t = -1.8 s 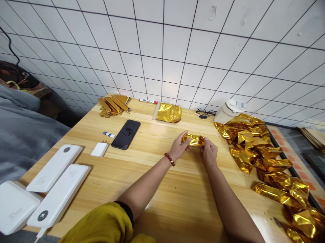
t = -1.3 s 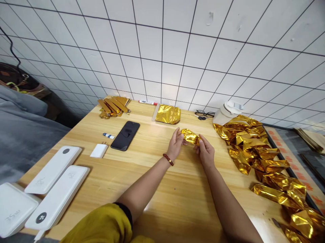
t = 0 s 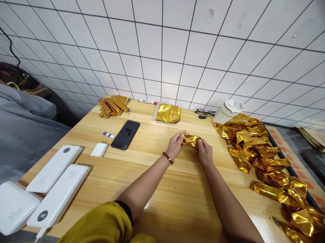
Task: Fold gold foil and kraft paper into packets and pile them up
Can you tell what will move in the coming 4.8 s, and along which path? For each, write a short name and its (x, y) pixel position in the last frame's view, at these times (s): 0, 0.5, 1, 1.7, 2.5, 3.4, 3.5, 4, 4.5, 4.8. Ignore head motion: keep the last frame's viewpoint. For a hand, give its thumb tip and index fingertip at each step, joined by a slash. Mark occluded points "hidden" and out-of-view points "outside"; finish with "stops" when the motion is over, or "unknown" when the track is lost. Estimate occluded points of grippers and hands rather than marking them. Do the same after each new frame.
folded gold foil packet: (191, 140) (191, 141) (193, 141) (193, 141) (194, 147) (189, 138) (190, 139) stops
left hand: (185, 134)/(187, 131) (187, 135)/(188, 133) (188, 138)/(191, 135) (186, 135)/(188, 132) (194, 144)/(195, 139) (186, 136)/(186, 131) (184, 134)/(184, 131) (189, 140)/(189, 136) (189, 138)/(190, 136) (186, 134)/(187, 133)
right hand: (199, 140)/(194, 137) (201, 139)/(194, 138) (202, 138)/(195, 137) (202, 139)/(198, 135) (202, 141)/(202, 132) (200, 140)/(199, 138) (199, 139)/(200, 136) (206, 138)/(205, 135) (202, 139)/(201, 134) (199, 140)/(198, 134)

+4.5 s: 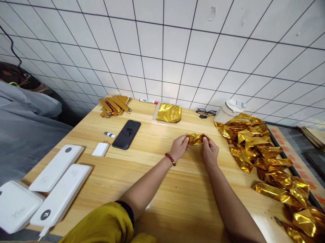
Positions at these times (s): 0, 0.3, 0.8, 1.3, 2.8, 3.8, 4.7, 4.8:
left hand: (190, 138)/(191, 135) (187, 134)/(188, 133) (186, 133)/(186, 131) (185, 131)/(182, 126) unknown
right hand: (204, 138)/(202, 134) (201, 139)/(200, 134) (200, 140)/(199, 134) (209, 137)/(202, 142) (214, 196)/(214, 183) (215, 195)/(214, 184) (166, 133)/(166, 125) (164, 127)/(165, 119)

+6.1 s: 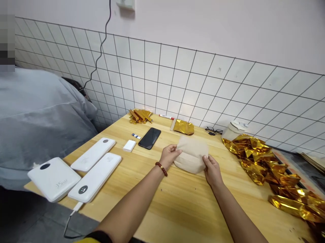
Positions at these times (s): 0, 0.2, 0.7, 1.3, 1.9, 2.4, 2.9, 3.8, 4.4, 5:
gold foil sheet with kraft paper backing: (191, 154) (191, 153) (191, 151) (186, 145) (188, 148) (188, 150) (189, 148) (187, 150) (185, 149) (188, 154)
left hand: (184, 151)/(181, 148) (182, 150)/(179, 147) (180, 146)/(178, 147) (180, 148)/(179, 145) (182, 150)/(180, 145) (181, 152)/(181, 145) (178, 144)/(182, 147) (176, 143)/(177, 144) (180, 146)/(180, 143) (187, 152)/(185, 150)
right hand: (204, 156)/(201, 153) (201, 158)/(200, 155) (203, 156)/(199, 155) (202, 158)/(205, 147) (200, 159)/(204, 147) (198, 160)/(201, 150) (203, 157)/(200, 159) (196, 161)/(192, 157) (194, 166)/(191, 161) (191, 164)/(198, 148)

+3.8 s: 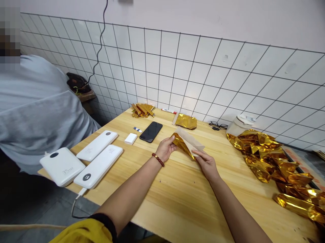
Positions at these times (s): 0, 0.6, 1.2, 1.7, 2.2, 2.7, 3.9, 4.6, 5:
gold foil sheet with kraft paper backing: (187, 144) (185, 143) (188, 148) (188, 149) (195, 142) (192, 142) (188, 144) (192, 141) (200, 140)
left hand: (175, 136)/(177, 137) (179, 140)/(180, 136) (186, 146)/(185, 144) (188, 148)/(188, 144) (193, 139)/(193, 136) (194, 142)/(193, 138) (190, 139)/(191, 138) stops
right hand: (195, 155)/(192, 151) (194, 160)/(190, 155) (191, 158)/(199, 142) (193, 158)/(195, 151) (200, 152)/(201, 146) (214, 147)/(203, 144) (195, 152)/(195, 154) (198, 150)/(203, 144) (212, 147)/(207, 151)

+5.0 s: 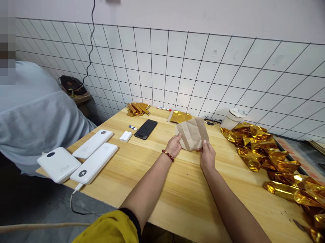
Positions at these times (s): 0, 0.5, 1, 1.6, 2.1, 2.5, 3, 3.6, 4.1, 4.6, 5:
gold foil sheet with kraft paper backing: (192, 134) (187, 137) (182, 135) (183, 139) (179, 137) (186, 140) (191, 139) (191, 140) (187, 138) (187, 137) (184, 140)
left hand: (183, 133)/(185, 132) (188, 137)/(186, 134) (179, 129)/(184, 131) (187, 135)/(186, 135) (180, 132)/(180, 132) (187, 136)/(187, 136) (182, 133)/(186, 133) (186, 137)/(187, 134) (186, 137)/(184, 133) (182, 135)/(183, 130) (174, 129)/(177, 128)
right hand: (204, 140)/(200, 145) (196, 142)/(194, 145) (186, 148)/(185, 146) (188, 147)/(192, 139) (189, 147)/(189, 142) (192, 144)/(190, 142) (199, 142)/(196, 142) (200, 141)/(196, 143) (204, 141)/(194, 141) (191, 146)/(192, 141) (195, 146)/(193, 141)

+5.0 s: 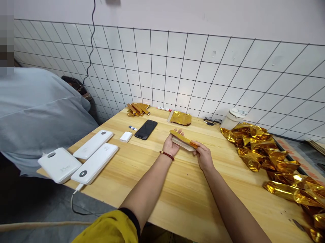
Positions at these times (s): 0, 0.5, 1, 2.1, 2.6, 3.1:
left hand: (173, 130)/(177, 129) (181, 133)/(182, 131) (182, 132)/(184, 131) (175, 131)/(177, 130) (183, 134)/(184, 133) (176, 131)/(182, 132)

